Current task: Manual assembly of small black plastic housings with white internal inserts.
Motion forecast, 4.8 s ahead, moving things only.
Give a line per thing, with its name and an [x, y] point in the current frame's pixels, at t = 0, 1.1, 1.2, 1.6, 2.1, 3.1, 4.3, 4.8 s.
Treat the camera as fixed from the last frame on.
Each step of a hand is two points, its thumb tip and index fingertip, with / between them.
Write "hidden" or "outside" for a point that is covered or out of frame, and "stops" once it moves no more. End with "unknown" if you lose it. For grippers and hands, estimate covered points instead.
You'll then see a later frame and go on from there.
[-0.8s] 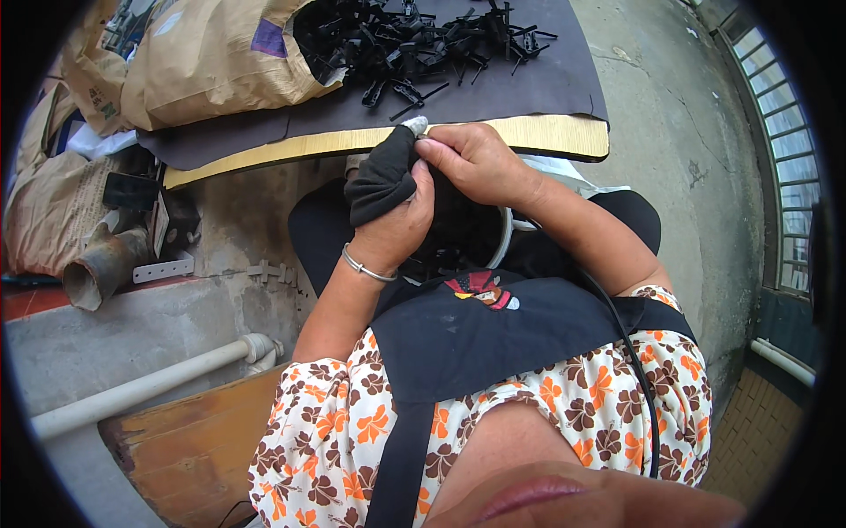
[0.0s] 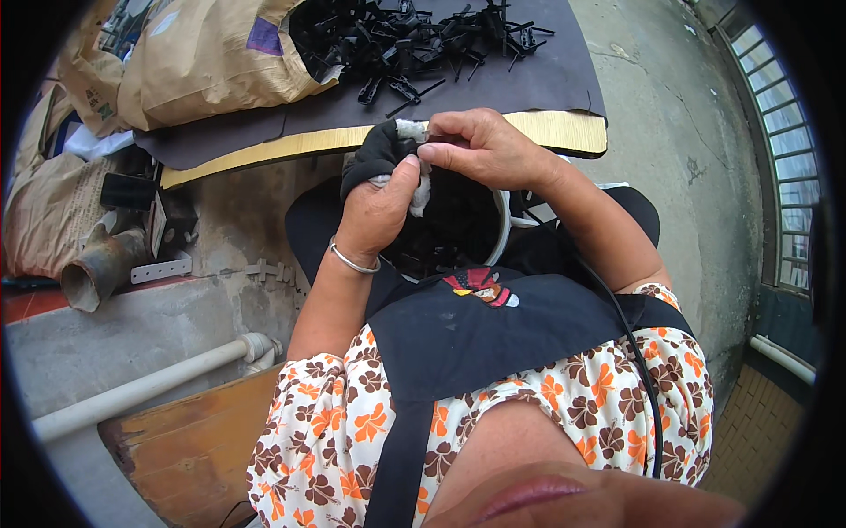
black plastic housing with prongs: [406, 91] [412, 127] [414, 132] [415, 140] [422, 145] [416, 151] [413, 149] [402, 153]
thin metal wire pieces: hidden hidden [434, 172] [442, 130] hidden hidden hidden hidden
left hand: [412, 158]/[421, 139] [412, 138]/[396, 112] [418, 141]/[408, 115] [422, 153]/[418, 121] [424, 157]/[422, 122] [418, 160]/[421, 126] [417, 159]/[424, 140] [410, 164]/[407, 144]
right hand: [423, 150]/[432, 155] [437, 154]/[446, 148] [433, 164]/[442, 155] [427, 137]/[441, 145] [421, 149]/[428, 164] [414, 151]/[420, 167] [420, 150]/[434, 162] [411, 149]/[420, 176]

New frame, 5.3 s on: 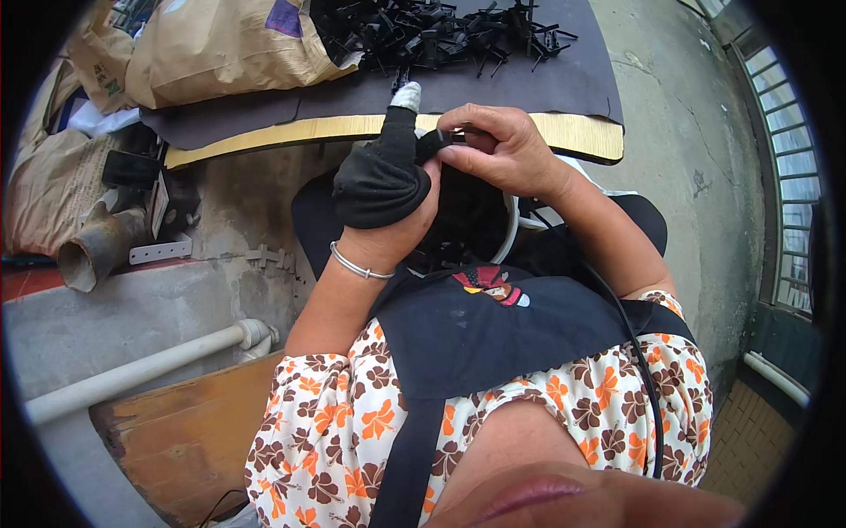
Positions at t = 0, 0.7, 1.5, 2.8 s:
black plastic housing with prongs: [434, 144] [441, 143] [455, 147] hidden
black plastic housing with prongs: [400, 78] [400, 78] [400, 78] [436, 141]
thin metal wire pieces: [459, 136] [473, 148] [472, 132] hidden
left hand: [436, 154]/[422, 126] [424, 148]/[422, 125] [411, 145]/[402, 105] [437, 122]/[420, 86]
right hand: [447, 155]/[439, 130] [455, 155]/[443, 127] [458, 161]/[454, 143] [446, 170]/[456, 161]

